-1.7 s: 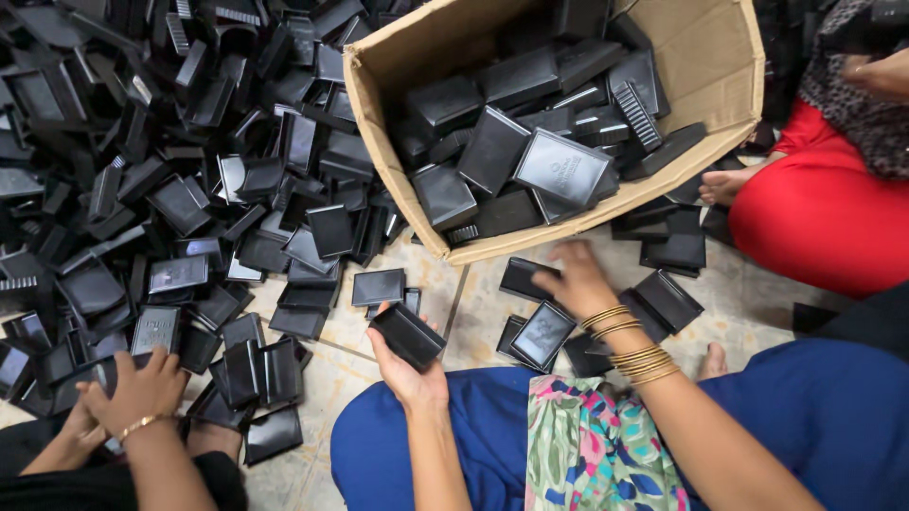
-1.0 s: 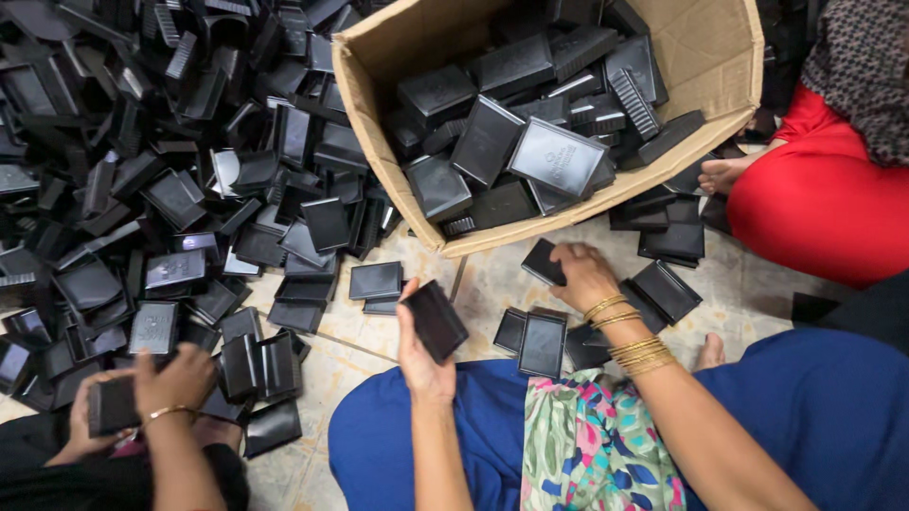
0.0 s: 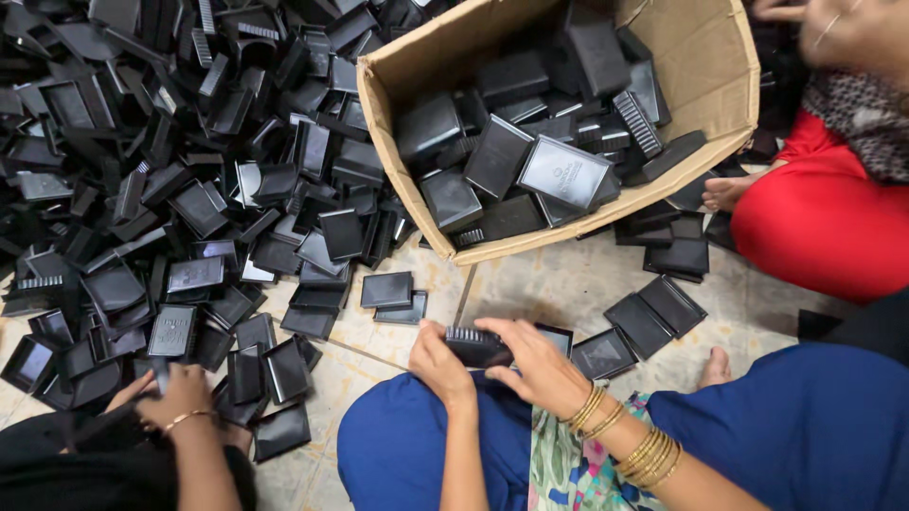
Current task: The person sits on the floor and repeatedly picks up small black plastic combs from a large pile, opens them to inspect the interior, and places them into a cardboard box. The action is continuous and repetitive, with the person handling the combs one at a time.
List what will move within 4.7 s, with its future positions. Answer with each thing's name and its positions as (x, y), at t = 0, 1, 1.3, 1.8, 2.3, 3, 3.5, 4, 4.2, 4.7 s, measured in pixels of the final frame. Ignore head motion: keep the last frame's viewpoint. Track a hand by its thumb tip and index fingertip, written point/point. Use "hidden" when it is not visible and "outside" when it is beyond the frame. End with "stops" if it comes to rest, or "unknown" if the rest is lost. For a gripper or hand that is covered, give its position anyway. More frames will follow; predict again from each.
black plastic case half: (386, 288) (386, 288) (384, 294) (540, 288) (525, 307) (514, 316) (513, 328) (494, 353) hidden hidden
glossy black plastic case half: (554, 341) hidden hidden (548, 342) (501, 332) (505, 325) (515, 330) (495, 359) (558, 171) (567, 191)
glossy black plastic case half: (522, 341) (522, 341) (522, 341) (522, 341) (522, 341) (522, 341) (522, 341) (522, 341) (522, 341) (535, 320)
left hand: (422, 326)/(444, 334) (304, 388)/(316, 370) (324, 360)/(327, 350) (574, 364)/(529, 318) (483, 335)/(492, 309) (483, 317)/(495, 297) (463, 313)/(490, 300) (282, 224)/(305, 202) (366, 348)/(405, 317) (511, 320)/(484, 296)
right hand: (490, 375)/(481, 320) (404, 341)/(401, 314) (392, 327)/(386, 297) (557, 311)/(572, 302) (554, 329)/(543, 300) (525, 352)/(529, 301) (534, 350)/(541, 302) (521, 383)/(523, 363) (551, 300)/(539, 274) (557, 328)/(550, 324)

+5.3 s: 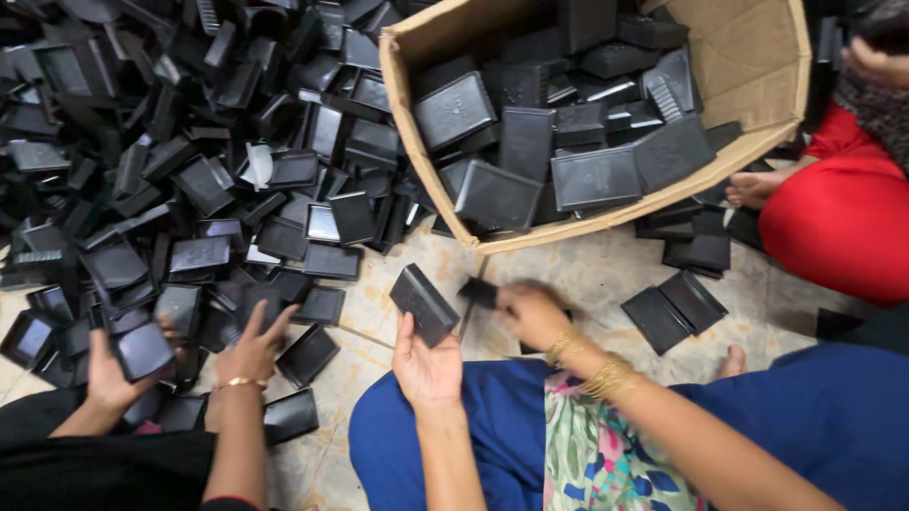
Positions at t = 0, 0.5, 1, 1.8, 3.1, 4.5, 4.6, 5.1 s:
black plastic case half: (480, 292) (548, 279) (557, 292) (516, 309) hidden hidden hidden hidden
glossy black plastic case half: (423, 304) (444, 342) (478, 324) (514, 316) (544, 189) stops
black plastic case half: hidden hidden hidden hidden hidden (474, 312) (502, 322) (529, 322)
black plastic case half: hidden hidden hidden hidden hidden (583, 269) (551, 280) (542, 308)
left hand: (410, 317)/(405, 283) (424, 316)/(427, 290) (440, 308)/(453, 282) (476, 307)/(481, 274) (407, 320)/(431, 315) (458, 329)/(460, 305) (486, 341)/(494, 311) (510, 312)/(507, 283)
right hand: (497, 314)/(504, 304) (543, 297)/(557, 268) (574, 295)/(560, 280) (504, 347)/(511, 286) (648, 240)/(650, 230) (576, 292)/(590, 256) (564, 303)/(560, 277) (552, 333)/(554, 291)

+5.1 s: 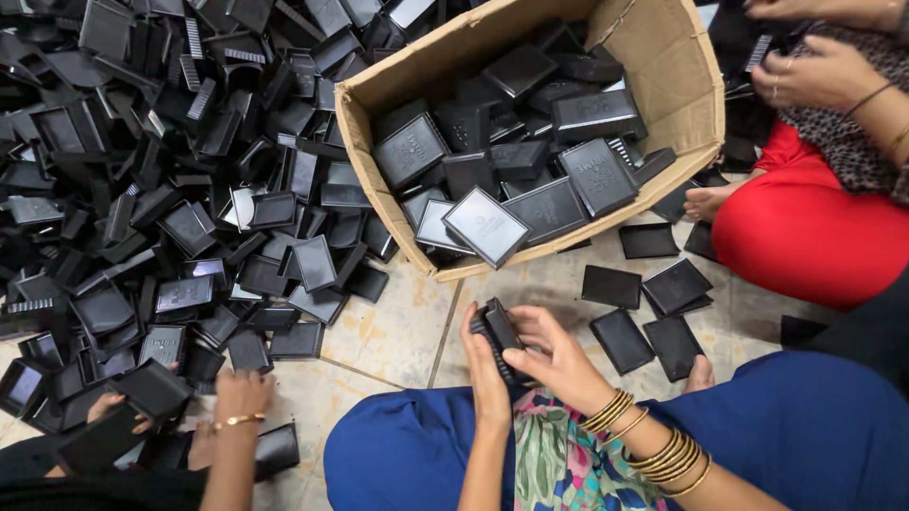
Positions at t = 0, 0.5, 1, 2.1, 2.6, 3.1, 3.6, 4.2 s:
black plastic case half: (517, 358) (517, 358) (517, 358) (517, 358) (517, 358) (517, 358) (528, 363) (557, 328)
black plastic case half: (491, 345) (496, 341) (479, 367) hidden hidden hidden hidden hidden
black plastic case half: (503, 331) (502, 335) (482, 357) hidden hidden hidden hidden hidden
bunch of black plastic case halves: hidden hidden hidden (355, 241) (360, 241) (379, 283) (414, 319) (409, 311)
left hand: (472, 337)/(472, 308) (474, 338)/(479, 306) (434, 341)/(453, 353) (372, 263)/(351, 242) (389, 254)/(383, 216) (440, 306)/(440, 299) (446, 301)/(408, 268) (444, 294)/(409, 267)
right hand: (511, 355)/(514, 313) (499, 371)/(501, 315) (499, 381)/(496, 344) (560, 424)/(547, 396) (540, 412)/(546, 388) (538, 398)/(550, 381) (549, 390)/(532, 341) (499, 332)/(498, 315)

